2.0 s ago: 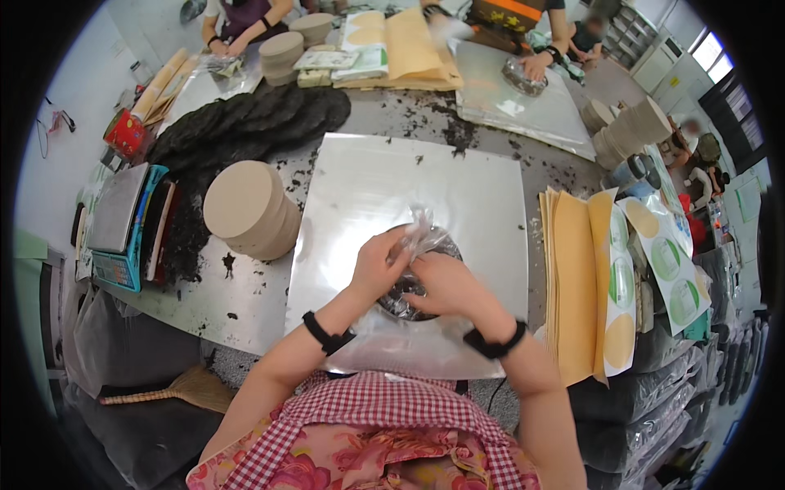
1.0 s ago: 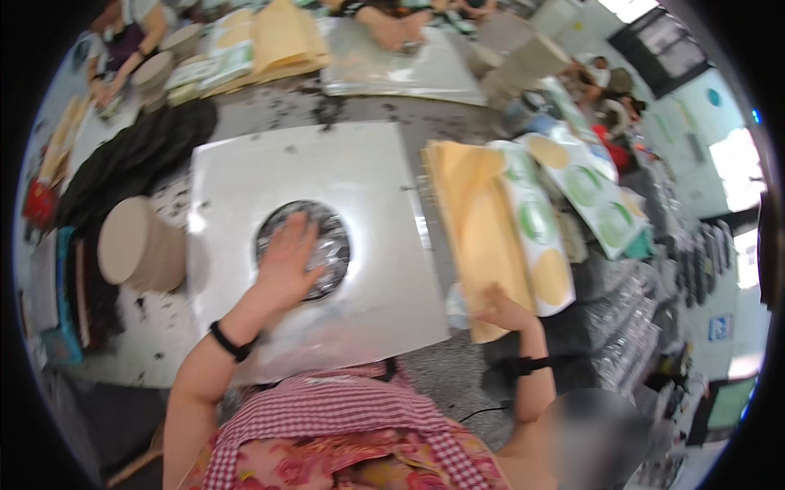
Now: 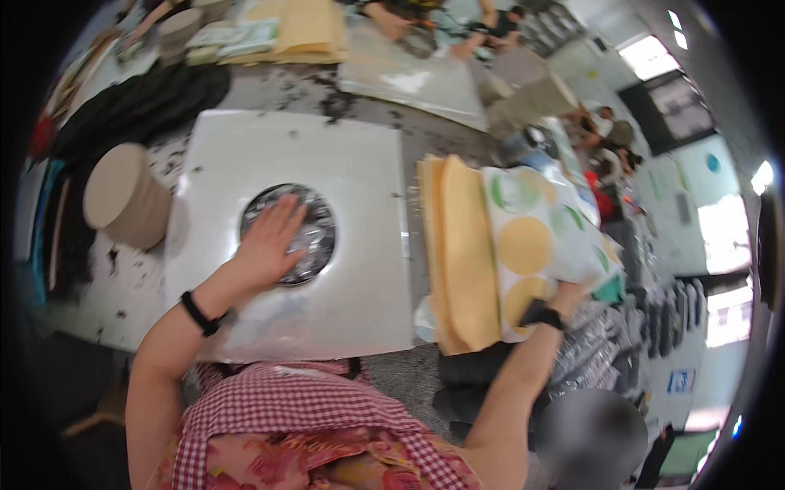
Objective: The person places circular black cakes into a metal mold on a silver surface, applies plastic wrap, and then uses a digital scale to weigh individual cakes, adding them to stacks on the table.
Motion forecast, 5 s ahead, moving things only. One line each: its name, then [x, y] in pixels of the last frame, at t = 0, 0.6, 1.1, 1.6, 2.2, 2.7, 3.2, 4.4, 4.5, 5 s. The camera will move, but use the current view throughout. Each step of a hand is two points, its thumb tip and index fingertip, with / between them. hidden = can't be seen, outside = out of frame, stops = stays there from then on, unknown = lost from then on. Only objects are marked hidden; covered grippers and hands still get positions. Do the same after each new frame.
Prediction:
metal ring mold: [288, 234] [288, 234] [296, 269] [298, 286] stops
plastic-wrapped black cake: [288, 234] [294, 235] [300, 238] outside hidden hidden hidden hidden hidden hidden
round green label: [577, 251] [266, 231] [274, 241] outside hidden hidden hidden hidden hidden hidden
left hand: [307, 252]/[308, 206] [304, 246]/[308, 208] [280, 205]/[285, 199] [203, 242]/[208, 203] [112, 171]/[112, 168] [100, 118]/[84, 149] [106, 120]/[88, 146] [137, 135]/[128, 129] [141, 126]/[132, 123] [114, 121]/[105, 142]
right hand: [583, 272]/[582, 262] [280, 245]/[300, 199] [275, 265]/[285, 223] outside [192, 144]/[199, 145] [199, 140]/[212, 137] [198, 105]/[202, 120] [197, 148]/[196, 129] [205, 142]/[204, 121] [232, 110]/[253, 76]

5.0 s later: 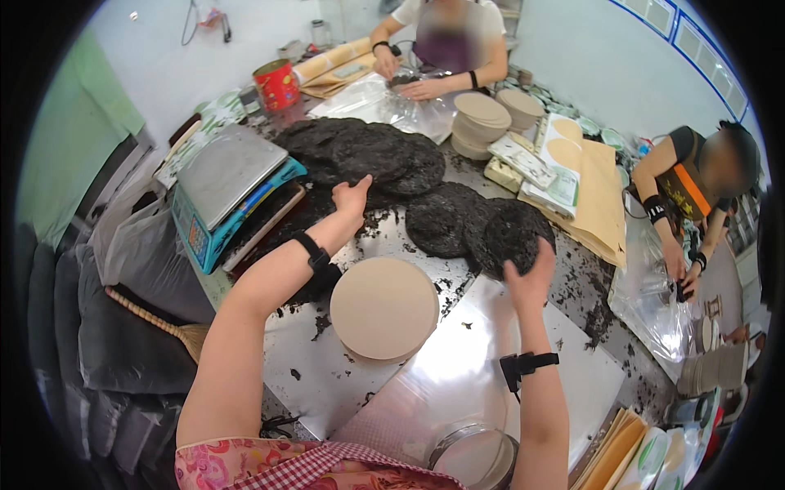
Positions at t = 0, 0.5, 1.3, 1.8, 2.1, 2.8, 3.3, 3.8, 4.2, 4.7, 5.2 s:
metal ring mold: [475, 459] [475, 459] [475, 459] [475, 459] [475, 459] [475, 459] [475, 459] [475, 459] [475, 459] [478, 448] [545, 439]
round black cake: [516, 236] [517, 233] [520, 237] [570, 280] [622, 327] stops
round black cake: hidden hidden hidden hidden [384, 185] [399, 200] [548, 249] [565, 264] [595, 285] stops
round black cake: hidden [398, 164] [451, 181] [543, 240] stops
left hand: [370, 176]/[349, 185] [362, 160]/[344, 192] [417, 193]/[411, 198] [375, 204]/[389, 180] [379, 196]/[396, 176] [351, 192]/[365, 174] [393, 224]/[407, 206] [414, 233]/[432, 215] [393, 218]/[409, 197] [354, 437]/[358, 432] [367, 446]/[368, 438]
right hand: [507, 266]/[541, 242] [527, 250]/[538, 260] [540, 260]/[538, 256] [585, 305]/[610, 298] [483, 282]/[494, 251] [420, 211]/[452, 204] [567, 265]/[585, 256] [547, 293]/[544, 264] [567, 322]/[573, 288] [496, 469]/[527, 439] [554, 470]/[579, 450]

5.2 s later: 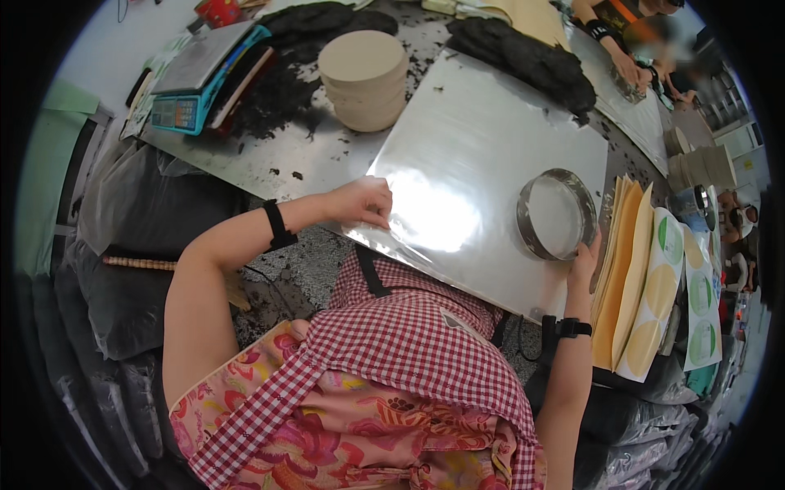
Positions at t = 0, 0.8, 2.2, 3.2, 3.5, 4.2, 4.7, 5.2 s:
metal ring mold: [557, 214] [558, 218] [522, 169] stops
round black cake: [546, 69] [546, 69] [549, 74] [558, 167] [531, 171] [526, 172] [509, 165] [510, 181]
clear plastic sheet: [491, 184] [488, 188] [498, 176] [498, 176] [498, 176] [498, 176] [518, 180] [540, 163]
cardboard disc: [361, 56] [361, 56] [355, 54] [508, 181] hidden hidden hidden hidden
left hand: [384, 229]/[381, 220] [381, 224]/[379, 217] [354, 75]/[368, 49] [523, 144]/[528, 122] [502, 156]/[519, 128] [519, 191]/[549, 179] [500, 228]/[520, 219] [511, 211]/[531, 192]
right hand: [579, 244]/[594, 222] [579, 252]/[596, 226] [555, 79]/[572, 85] [599, 193]/[612, 167] [548, 180]/[546, 153] [501, 213]/[513, 172] [530, 185]/[531, 166] [539, 213]/[555, 189]

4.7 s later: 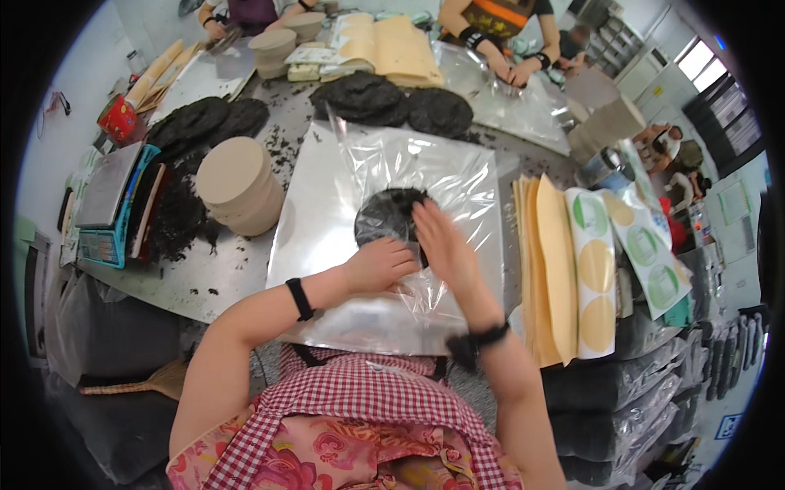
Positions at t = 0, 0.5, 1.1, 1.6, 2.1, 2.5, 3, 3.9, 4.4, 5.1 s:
metal ring mold: [395, 228] [395, 228] [395, 228] [395, 228] [395, 228] [395, 228] [395, 232] [393, 263] [450, 254] [451, 253]
round green label: [589, 216] [589, 216] [589, 216] [596, 220] [579, 189] [396, 237] [397, 226] outside hidden hidden
round black cake: [395, 224] [400, 236] [395, 227] [392, 235] [388, 232] [391, 229] [396, 230] outside hidden hidden
clear plastic sheet: [411, 233] [428, 208] [395, 222] [387, 240] [384, 238] [393, 234] [396, 234] outside hidden hidden
label backing sheet: [594, 268] [594, 268] [594, 268] [605, 276] [581, 238] [592, 268] stops
left hand: [404, 286]/[419, 272] [411, 265]/[426, 239] [373, 220]/[385, 203] [395, 260]/[404, 221] [395, 248]/[406, 207] [400, 249]/[411, 210] [383, 211]/[391, 189] [348, 234]/[346, 233] [304, 303]/[298, 298] [293, 317]/[294, 308]
right hand: [422, 234]/[420, 214] [437, 260]/[446, 231] [397, 227]/[407, 208] [562, 216]/[575, 207] [589, 200]/[589, 201] [400, 262]/[405, 217] [357, 252]/[371, 211] [403, 55]/[395, 50] [484, 267]/[489, 235] [488, 269]/[494, 237]

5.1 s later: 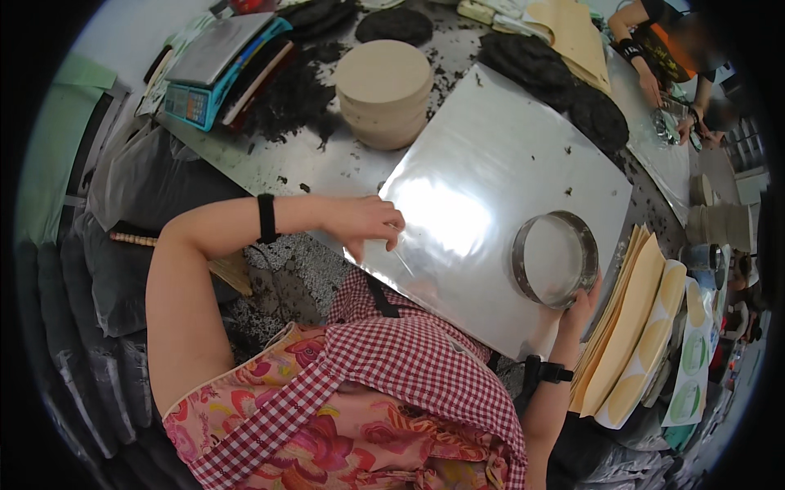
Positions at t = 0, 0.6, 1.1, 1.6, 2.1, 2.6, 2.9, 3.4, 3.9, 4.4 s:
metal ring mold: [554, 258] [504, 224] [533, 212] stops
round black cake: [530, 62] [530, 62] [530, 62] [531, 61] [611, 128] [573, 210] [539, 210] [518, 220] [525, 205] [525, 203]
cardboard disc: [381, 71] [381, 71] [381, 71] [377, 73] [529, 191] [522, 216] hidden hidden hidden hidden
left hand: [382, 250]/[387, 242] [479, 181]/[460, 179] [424, 144]/[446, 98] [365, 86]/[387, 59] [540, 230]/[562, 202] [539, 153]/[543, 137] [519, 188]/[541, 155] [491, 237]/[537, 206] [492, 174]/[503, 135] [477, 227]/[492, 210]
right hand: [577, 291]/[595, 264] [506, 264]/[526, 237] [529, 268]/[528, 242] [558, 78]/[557, 80] [645, 178]/[643, 167] [591, 266]/[617, 239] [565, 239]/[586, 211] [504, 261]/[520, 212] [509, 240]/[514, 179] [505, 236]/[507, 181]

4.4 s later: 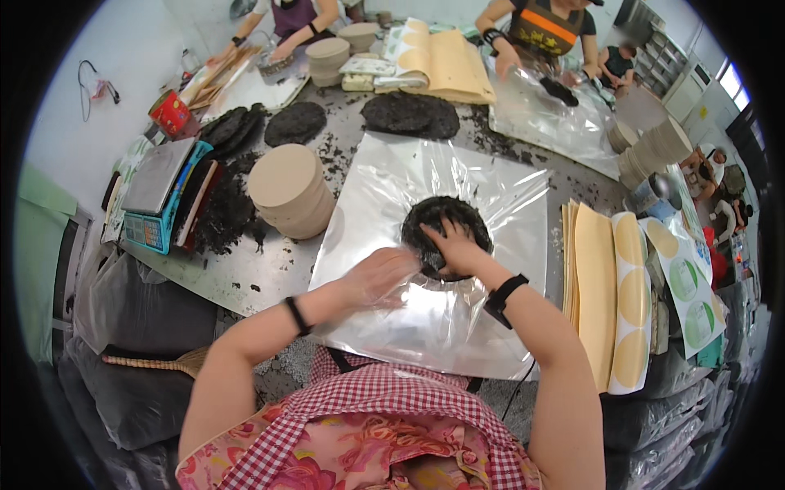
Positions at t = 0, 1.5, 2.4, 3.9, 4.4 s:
metal ring mold: [446, 245] [446, 245] [446, 245] [453, 246] [399, 259]
round green label: hidden hidden [633, 359] [456, 242] [444, 247]
clear plastic sheet: [435, 251] [452, 244] [443, 248] [455, 249] [443, 248]
label backing sheet: [629, 300] [629, 300] [610, 276] hidden hidden
left hand: [404, 275]/[411, 256] [444, 243]/[453, 235] [448, 258]/[463, 233] [454, 215]/[455, 207] [389, 220]/[387, 220]
right hand: [440, 273]/[423, 225] [451, 250]/[456, 246] [579, 372]/[586, 365] [425, 266]/[432, 233] [495, 249]/[513, 231]

